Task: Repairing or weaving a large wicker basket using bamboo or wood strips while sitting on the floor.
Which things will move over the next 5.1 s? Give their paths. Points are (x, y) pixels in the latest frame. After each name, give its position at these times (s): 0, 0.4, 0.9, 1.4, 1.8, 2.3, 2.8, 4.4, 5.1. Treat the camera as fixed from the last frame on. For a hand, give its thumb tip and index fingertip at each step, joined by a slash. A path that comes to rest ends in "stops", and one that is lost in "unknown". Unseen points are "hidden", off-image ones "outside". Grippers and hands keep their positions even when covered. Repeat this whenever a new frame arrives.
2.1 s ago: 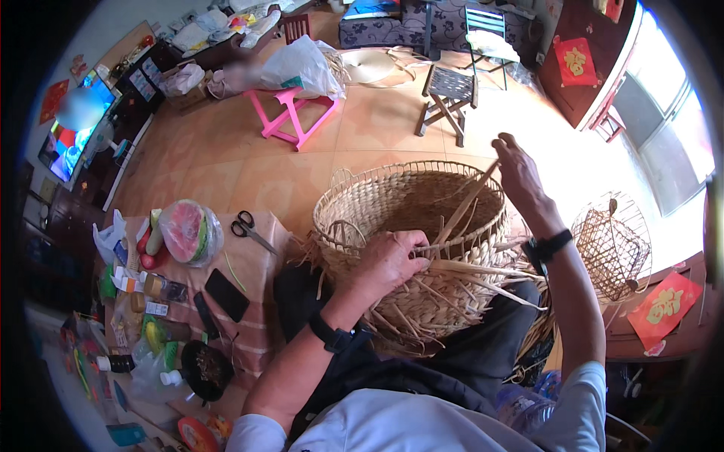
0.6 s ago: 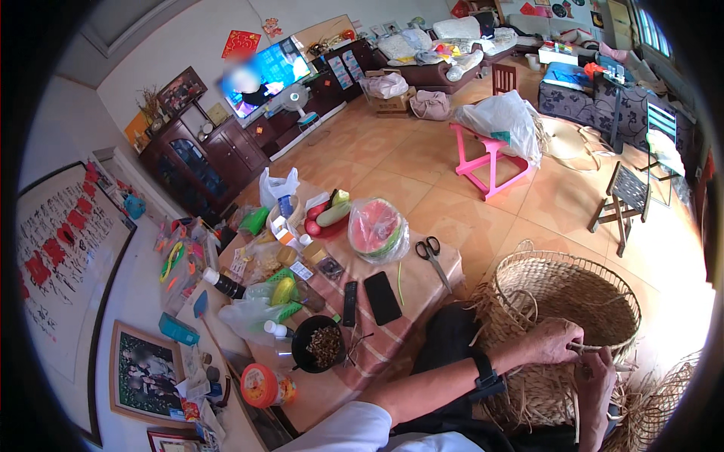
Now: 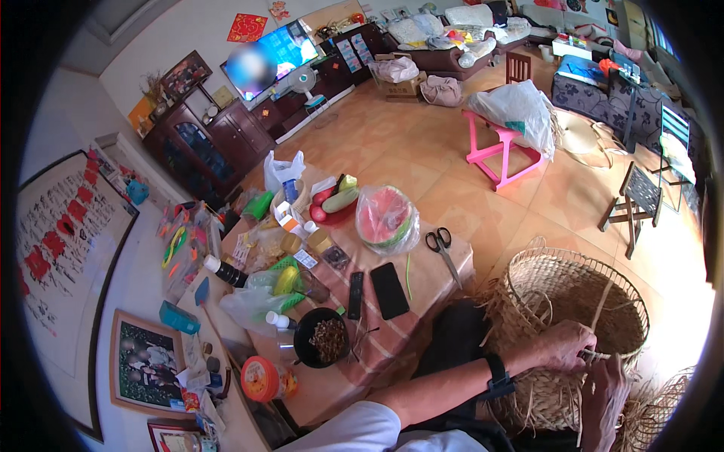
tan dried weaving strip: (598, 316) (588, 367) (593, 396) (592, 380) (574, 385) (591, 357) (596, 355) (596, 342) (610, 331)
left hand: (579, 369)/(585, 354) (576, 368)/(581, 352) (573, 362)/(573, 351) (567, 374)/(581, 356) (573, 367)/(582, 357) (583, 367)/(577, 361) (584, 357)/(580, 354) (599, 324)/(596, 316) (590, 363)/(589, 344)
right hand: (591, 376)/(598, 376) (585, 395)/(592, 394) (613, 430)/(608, 436) (576, 404)/(587, 394) (570, 402)/(580, 395) (601, 369)/(601, 365) (594, 366)/(597, 370) (608, 368)/(620, 361) (620, 323)/(620, 325)

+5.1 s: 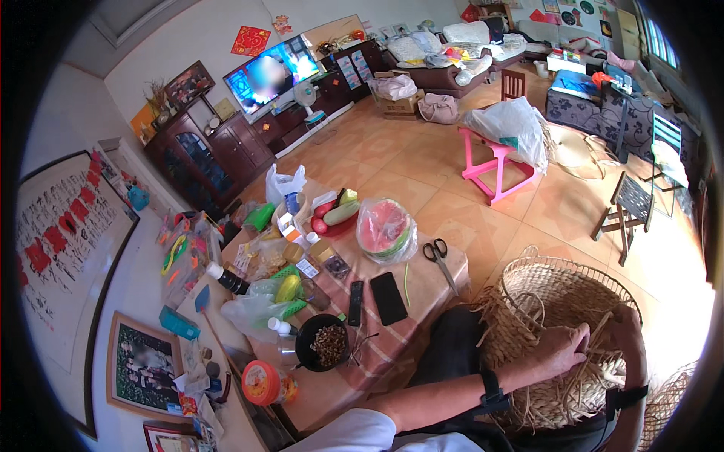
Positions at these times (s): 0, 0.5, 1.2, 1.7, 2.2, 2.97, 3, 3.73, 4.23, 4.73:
tan dried weaving strip: (600, 328) (603, 326) (625, 321) (625, 338) (612, 315) (599, 317) (599, 316) (587, 375) (592, 377) (597, 378)
left hand: (581, 359)/(579, 341) (578, 350)/(578, 338) (583, 352)/(583, 341) (591, 352)/(590, 345) (590, 357)/(590, 348) (585, 365)/(590, 352) (585, 365)/(591, 351) (581, 363)/(589, 351) (581, 364)/(589, 351) (589, 366)/(591, 358)
right hand: (610, 320)/(610, 323) (627, 294)/(623, 288) (661, 282)/(666, 267) (619, 370)/(626, 354) (594, 376)/(599, 367) (588, 375)/(593, 369) (588, 376)/(592, 371) (585, 397)/(591, 382) unknown

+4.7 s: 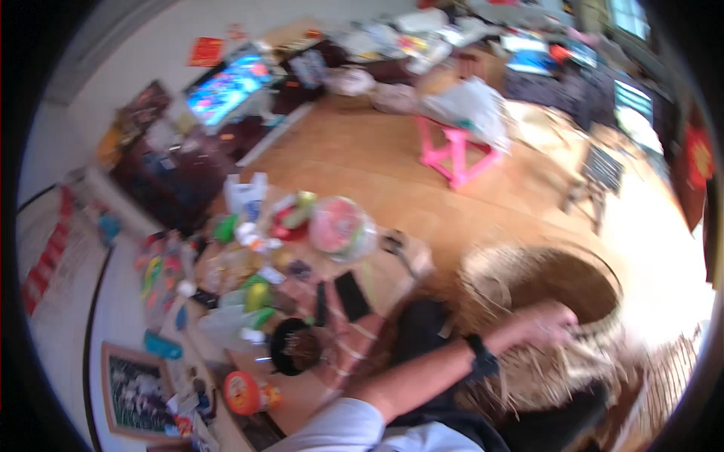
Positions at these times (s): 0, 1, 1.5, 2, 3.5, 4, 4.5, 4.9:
tan dried weaving strip: (588, 355) (577, 346) (582, 343) (586, 334) (577, 323) (550, 326) (547, 316) (550, 323)
left hand: (574, 346)/(577, 337) (570, 340)/(566, 337) (571, 339)/(568, 330) (572, 338)/(578, 336) (571, 334)/(563, 318) (537, 338)/(532, 332) (533, 326)/(529, 315) (540, 331)/(542, 308)
right hand: (633, 375)/(633, 368) (587, 351)/(590, 351) (582, 353)/(591, 355) (584, 347)/(584, 347) (585, 335)/(605, 335) (566, 349)/(580, 347) (560, 333)/(578, 336) (558, 309)/(569, 313)

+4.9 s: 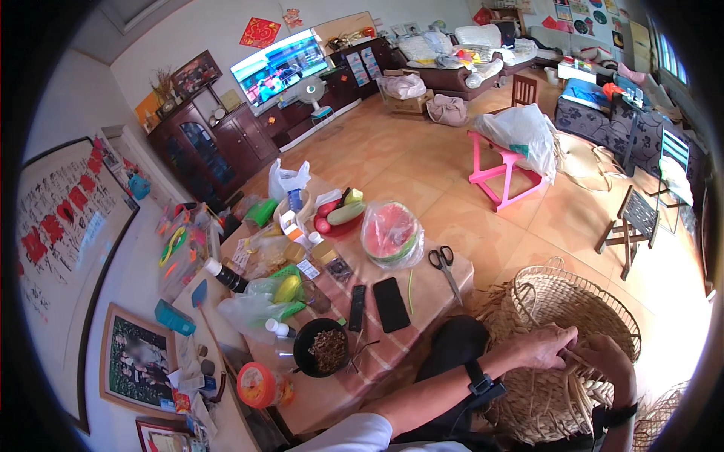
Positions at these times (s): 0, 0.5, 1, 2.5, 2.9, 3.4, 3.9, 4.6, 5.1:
large woven wicker basket: (568, 350) (563, 349) (554, 356) (568, 353) stops
tan dried weaving strip: (572, 359) (586, 343) (604, 346) (591, 352) (603, 331) (581, 342) (576, 356) (578, 374) (583, 399)
left hand: (563, 365)/(568, 344) (569, 357)/(568, 346) (563, 357)/(565, 350) (567, 369)/(580, 362) (565, 371)/(570, 368) (548, 354)/(555, 347) (561, 361)/(569, 350) (569, 368)/(574, 355) (568, 367)/(572, 355)
right hand: (582, 347)/(590, 351) (603, 331)/(602, 329) (648, 347)/(654, 325) (577, 382)/(587, 366) (574, 381)/(585, 368) (581, 377)/(584, 375) (578, 373)/(584, 377) (572, 394)/(578, 397) (602, 430)/(597, 429)

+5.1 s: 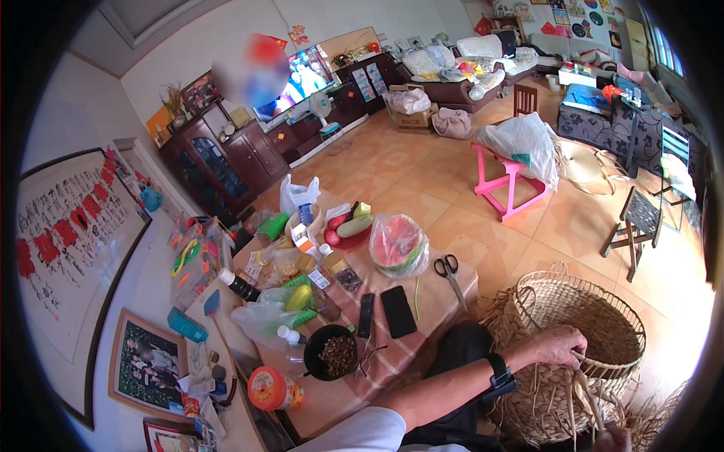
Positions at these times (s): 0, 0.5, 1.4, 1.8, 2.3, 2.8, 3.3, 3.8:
tan dried weaving strip: (588, 400) (582, 392) (558, 389) (558, 374) (592, 366) (595, 366) (593, 363) (590, 362)
left hand: (572, 369)/(576, 357) (574, 369)/(577, 361) (578, 363)/(574, 362) (576, 363)/(571, 363) (583, 374)/(578, 362) (583, 367)/(582, 362) (592, 358)/(579, 359) (585, 360)/(579, 358)
right hand: (608, 430)/(604, 429) (590, 415)/(600, 404) (551, 402)/(551, 399) (553, 402)/(558, 391) (593, 370)/(595, 379) (591, 374)/(595, 380) (594, 370)/(597, 376) (591, 375)/(598, 383)

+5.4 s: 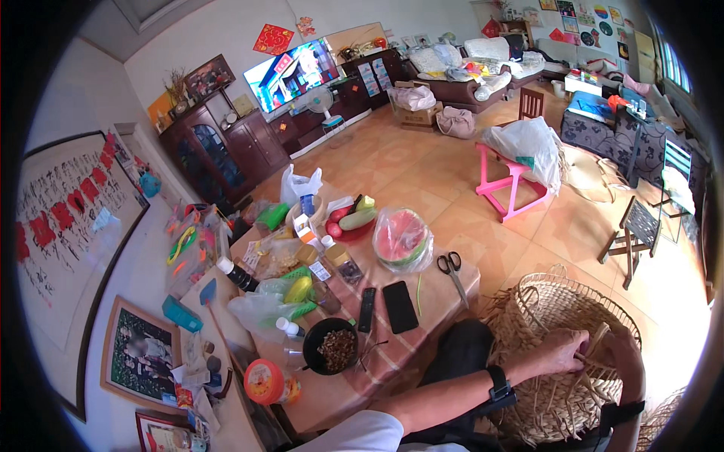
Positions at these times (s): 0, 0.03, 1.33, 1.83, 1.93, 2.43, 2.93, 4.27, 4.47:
tan dried weaving strip: (597, 339) (597, 339) (610, 334) (614, 365) (614, 366) (614, 365) (612, 349) (583, 384) (587, 392)
left hand: (578, 366)/(578, 349) (578, 366)/(578, 349) (578, 361)/(580, 348) (588, 367)/(590, 359) (591, 366)/(591, 359) (588, 373)/(584, 368) (577, 378)/(578, 369) (579, 376)/(583, 364) (579, 376)/(583, 364)
right hand: (604, 343)/(603, 344) (605, 341)/(603, 341) (647, 330)/(653, 313) (593, 387)/(596, 383) (593, 388)/(596, 385) (589, 384)/(596, 375) (585, 382)/(591, 373) (578, 403)/(579, 408) (589, 417)/(587, 412)

